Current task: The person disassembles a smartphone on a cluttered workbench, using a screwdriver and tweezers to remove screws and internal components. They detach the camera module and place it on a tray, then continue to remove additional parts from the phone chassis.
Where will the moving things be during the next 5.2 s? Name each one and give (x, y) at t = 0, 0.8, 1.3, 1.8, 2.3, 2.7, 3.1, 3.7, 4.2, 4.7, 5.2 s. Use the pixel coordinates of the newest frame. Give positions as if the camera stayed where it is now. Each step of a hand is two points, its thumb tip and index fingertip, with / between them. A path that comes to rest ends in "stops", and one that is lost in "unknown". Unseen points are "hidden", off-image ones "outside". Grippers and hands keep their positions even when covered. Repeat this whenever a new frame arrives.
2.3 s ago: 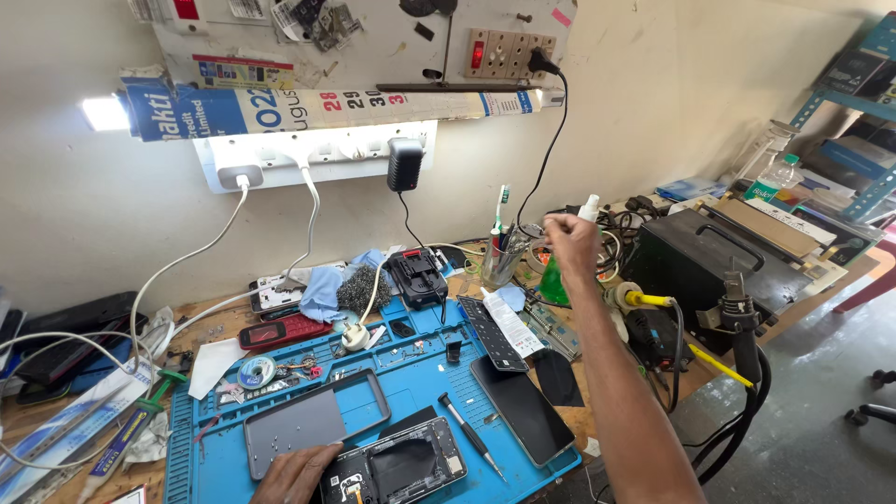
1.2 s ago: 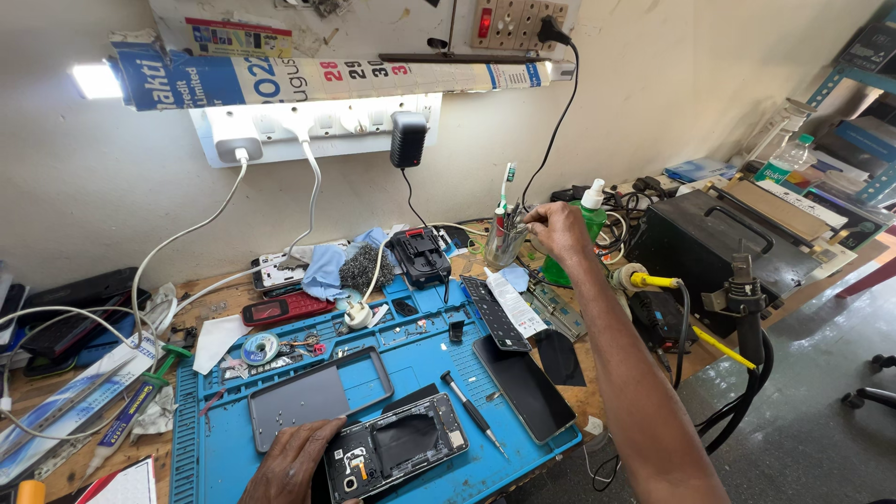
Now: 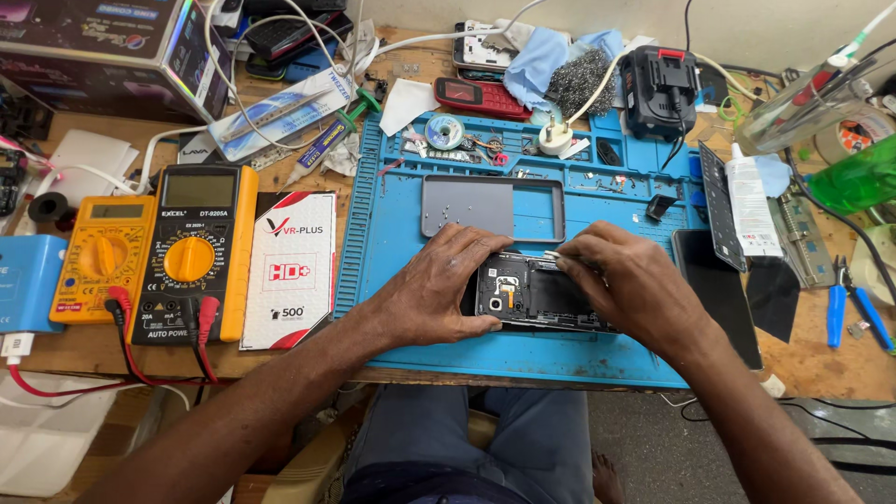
opened smartphone chassis: (543, 293) (538, 292) (536, 293) (534, 293) (534, 293) (535, 294) (533, 294) (535, 297) (549, 301) (549, 305) (551, 310)
metal tweezers: (557, 256) (539, 260) (537, 262) (536, 263) (536, 264) (537, 265) (537, 264) (547, 266) (566, 272) (565, 275) (647, 361)
left hand: (490, 328)/(507, 241) (490, 329)/(504, 246) (489, 329)/(502, 246) (489, 329)/(503, 247) (489, 329)/(504, 247) (490, 331)/(503, 247) (489, 332)/(503, 247) (490, 329)/(508, 254) (495, 335)/(527, 253) (489, 336)/(531, 265) (489, 340)/(525, 252)
right hand: (566, 264)/(564, 256) (544, 268)/(544, 260) (546, 270)/(546, 261) (546, 272)/(545, 262) (546, 274)/(546, 264) (546, 277)/(546, 268) (545, 272)/(547, 265) (550, 273)/(562, 266) (547, 285)/(559, 288) (548, 287)/(557, 287) (570, 266)/(558, 240)

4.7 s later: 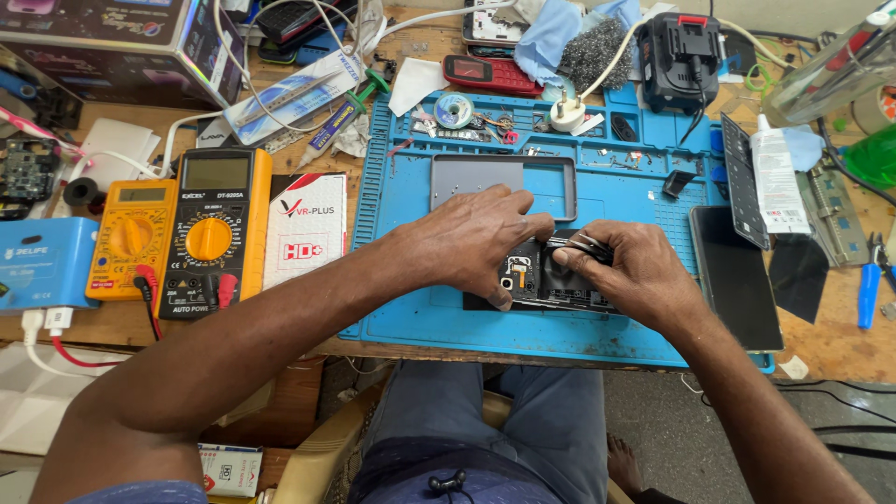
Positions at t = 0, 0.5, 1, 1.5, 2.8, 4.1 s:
metal tweezers: (578, 246) (660, 332) (655, 293) (690, 373) (591, 349) (543, 367)
left hand: (498, 307)/(542, 236) (499, 311)/(536, 222) (494, 305)/(511, 218) (496, 308)/(511, 223) (498, 309)/(513, 228) (501, 307)/(508, 234)
right hand: (559, 259)/(570, 259) (581, 236)/(570, 210) (638, 249)/(632, 229) (679, 349)/(655, 312) (561, 334)/(558, 312) (523, 343)/(527, 333)

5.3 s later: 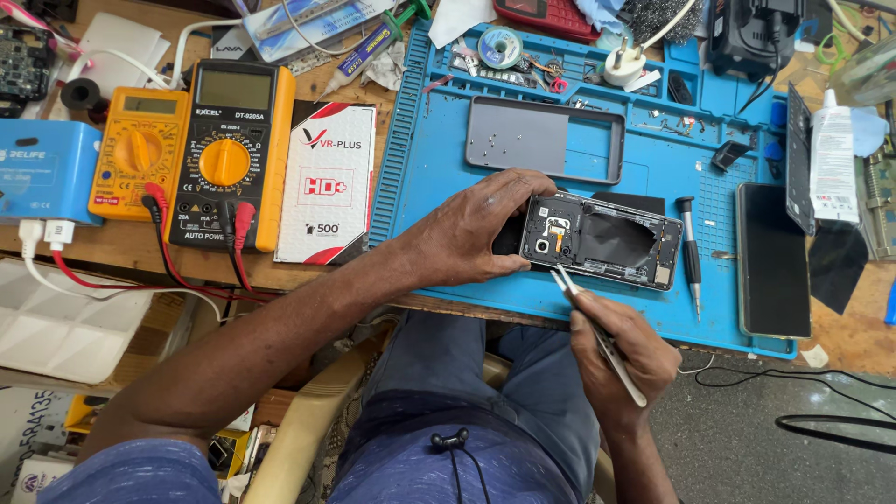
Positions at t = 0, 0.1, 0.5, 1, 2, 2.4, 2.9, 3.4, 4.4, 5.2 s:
opened smartphone chassis: (601, 241) (602, 240) (603, 242) (603, 242) (601, 239) (606, 242) (617, 221) (553, 233) (568, 237) (569, 238)
metal tweezers: (601, 336) (595, 327) (592, 313) (600, 305) (622, 326) (657, 323) (677, 247) (709, 265) (693, 302) (710, 304)
left hand: (527, 268)/(555, 190) (528, 269)/(556, 190) (527, 272)/(556, 191) (529, 273)/(553, 192) (527, 275)/(556, 194) (527, 274)/(563, 192) (555, 214)/(585, 122) (577, 188)/(572, 123) (553, 281)/(599, 188) (556, 279)/(597, 206)
right hand: (575, 311)/(583, 295) (570, 306)/(577, 286) (562, 293)/(566, 272) (567, 291)/(569, 269) (600, 302)/(613, 282) (633, 307)/(649, 272) (602, 279)/(652, 229) (729, 279)/(696, 224) (642, 277)/(654, 257) (658, 277)/(659, 260)

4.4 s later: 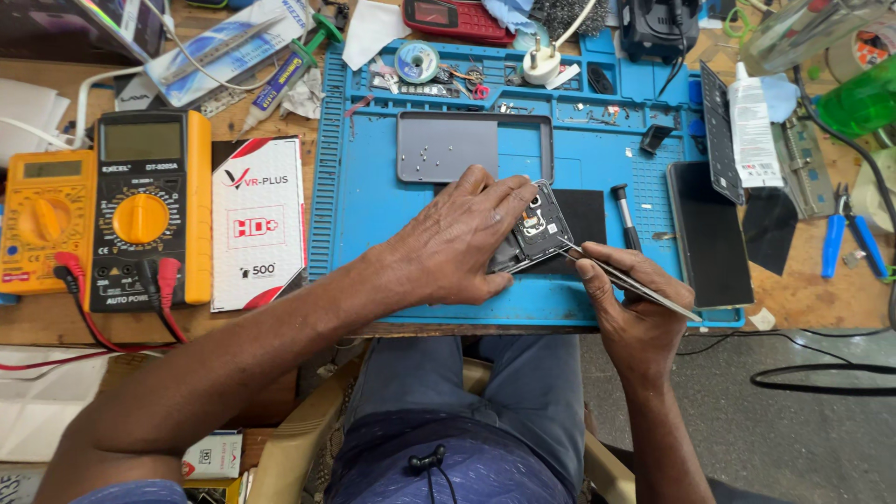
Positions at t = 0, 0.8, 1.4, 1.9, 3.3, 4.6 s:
metal tweezers: (630, 281) (644, 280) (627, 296) (608, 322) (552, 344) (635, 343)
left hand: (499, 281)/(528, 184) (501, 278)/(528, 202) (496, 277)/(529, 198) (501, 281)/(531, 203) (498, 282)/(528, 208) (525, 271)/(549, 267)
right hand: (581, 265)/(590, 244) (595, 262)/(594, 246) (581, 269)/(584, 256) (573, 287)/(582, 270) (536, 308)/(541, 299) (600, 306)/(608, 290)

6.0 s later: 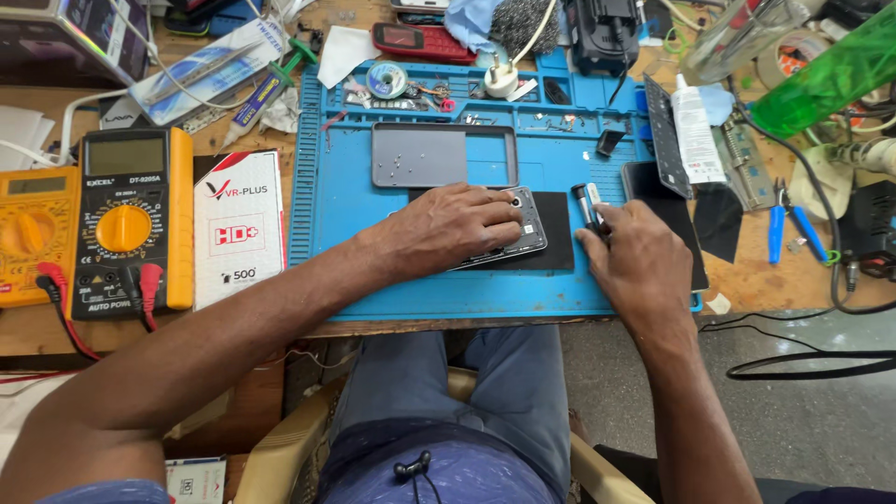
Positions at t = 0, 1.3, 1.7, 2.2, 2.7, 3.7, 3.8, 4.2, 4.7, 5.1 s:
metal tweezers: (595, 199) (600, 230) (600, 230) (600, 230) (600, 230) (600, 230) (600, 230) (600, 230) (603, 211) (624, 243)
black and silver precision screwdriver: (589, 217) (571, 225) (555, 228) (593, 213) (592, 215) (581, 217) (588, 211) (615, 227) (573, 231) (573, 231)
left hand: (496, 242)/(512, 234) (496, 242)/(515, 234) (496, 242)/(515, 232) (495, 243)/(513, 235) (495, 243)/(514, 234) (495, 245)/(512, 234) (496, 245)/(514, 234) (498, 274)/(505, 220) (483, 265)/(499, 210) (481, 277)/(491, 203)
right hand: (585, 233)/(601, 209) (549, 239)/(583, 183) (546, 242)/(573, 181) (570, 232)/(643, 167) (576, 229)/(634, 163) (564, 236)/(611, 162) (571, 231)/(625, 157) (603, 215)/(660, 138) (605, 238)/(611, 201) (600, 252)/(620, 231)

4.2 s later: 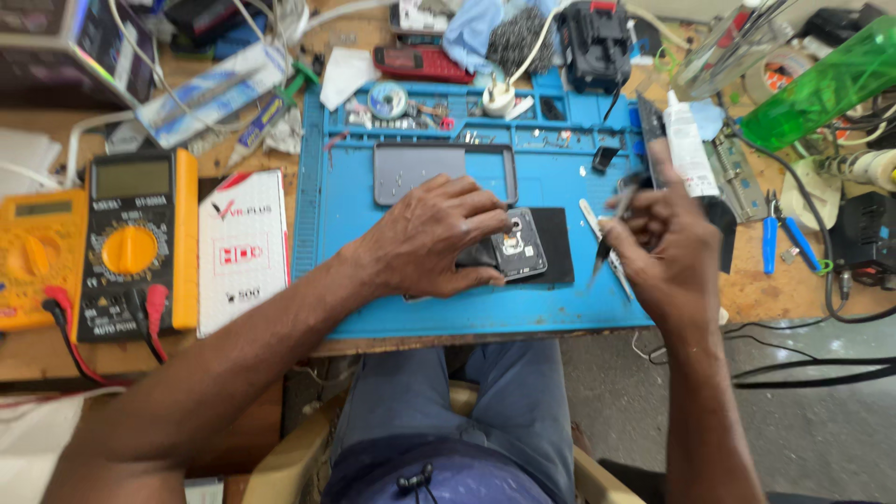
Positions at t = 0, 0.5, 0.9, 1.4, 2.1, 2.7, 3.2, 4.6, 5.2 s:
metal tweezers: (605, 245) (598, 220) (620, 252) (569, 270) (555, 272) (522, 332) (518, 331) (590, 306) (579, 312)
black and silver precision screwdriver: (610, 235) (570, 240) stops
left hand: (497, 284)/(503, 231) (482, 276)/(496, 221) (480, 288)/(488, 215) (482, 291)/(484, 214) (477, 286)/(485, 213) (475, 286)/(481, 217) (477, 286)/(482, 217) stops
right hand: (599, 224)/(651, 148) (602, 246)/(607, 209) (597, 260)/(616, 239) (536, 279)/(566, 262) (525, 283)/(542, 270) (502, 307)/(514, 312) (500, 315)/(512, 318) (559, 293)/(565, 281) (549, 293)/(549, 276)

